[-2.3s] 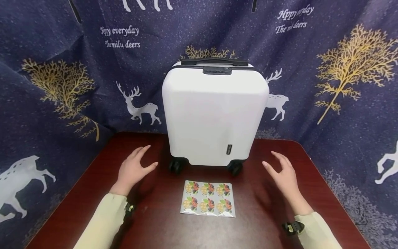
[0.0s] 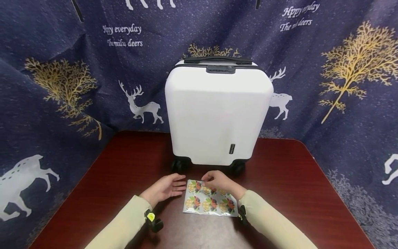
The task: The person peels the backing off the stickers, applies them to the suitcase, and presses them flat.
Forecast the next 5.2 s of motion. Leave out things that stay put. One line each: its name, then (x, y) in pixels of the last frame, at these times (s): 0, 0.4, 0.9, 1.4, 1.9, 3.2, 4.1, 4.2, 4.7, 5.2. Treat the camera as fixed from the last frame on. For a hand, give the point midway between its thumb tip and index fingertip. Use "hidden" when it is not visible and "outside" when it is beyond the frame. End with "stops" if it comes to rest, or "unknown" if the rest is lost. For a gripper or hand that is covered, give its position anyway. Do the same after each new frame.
left hand: (182, 178) (183, 179) (189, 182) (189, 183) (189, 183) (189, 184) stops
right hand: (202, 185) (201, 186) (200, 187) (198, 184) (191, 183) (190, 184) (195, 184) (195, 185) (198, 185) (200, 183)

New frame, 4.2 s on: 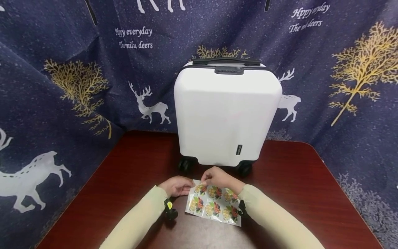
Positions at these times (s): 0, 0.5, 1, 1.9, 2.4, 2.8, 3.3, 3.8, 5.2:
floral sticker: (201, 189) (204, 189) (206, 188) (204, 159) (202, 149) (199, 139) (197, 128) (195, 117) (195, 108)
right hand: (202, 184) (205, 185) (207, 183) (207, 157) (205, 146) (203, 137) (200, 125) (199, 114) (199, 106)

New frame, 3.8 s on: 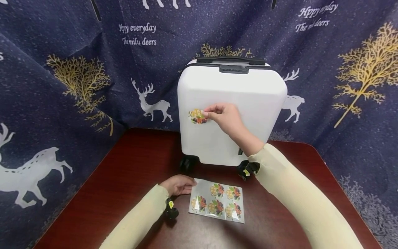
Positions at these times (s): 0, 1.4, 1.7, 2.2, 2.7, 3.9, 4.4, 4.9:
floral sticker: (198, 116) (199, 107) stops
right hand: (202, 114) (203, 105) (204, 105) (204, 104) (205, 103) (213, 130) (220, 149) (218, 168)

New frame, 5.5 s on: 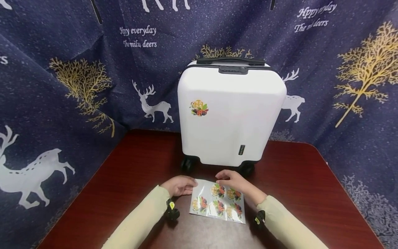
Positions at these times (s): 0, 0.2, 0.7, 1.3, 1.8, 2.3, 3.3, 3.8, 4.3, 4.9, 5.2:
floral sticker: (218, 190) (218, 191) (218, 192) (219, 195) (218, 195) (219, 194) (219, 195) (220, 196) (222, 196) (225, 197) (222, 183)
left hand: (196, 185) (196, 184) (197, 185) (204, 186) (207, 189) stops
right hand: (216, 181) (215, 184) (214, 186) (214, 189) (214, 188) (215, 189) (216, 190) (219, 192) (221, 192) (225, 191) (225, 182)

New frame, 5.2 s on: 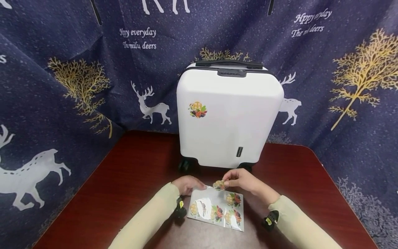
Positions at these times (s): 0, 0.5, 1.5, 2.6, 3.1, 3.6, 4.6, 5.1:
floral sticker: (220, 185) (218, 169) (226, 133) (223, 116) (222, 114) stops
right hand: (223, 184) (222, 167) (231, 131) (229, 113) (228, 111) (229, 109) stops

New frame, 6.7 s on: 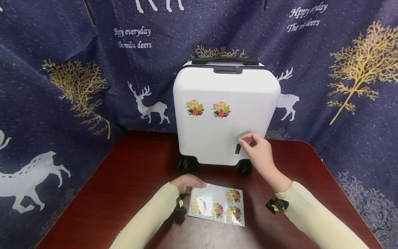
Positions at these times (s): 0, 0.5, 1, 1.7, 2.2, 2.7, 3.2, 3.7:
left hand: (205, 189) (205, 188) (205, 188) (205, 188) (205, 188) (205, 188) (207, 187) (223, 186)
right hand: (241, 140) (239, 154) (235, 170) (230, 190) stops

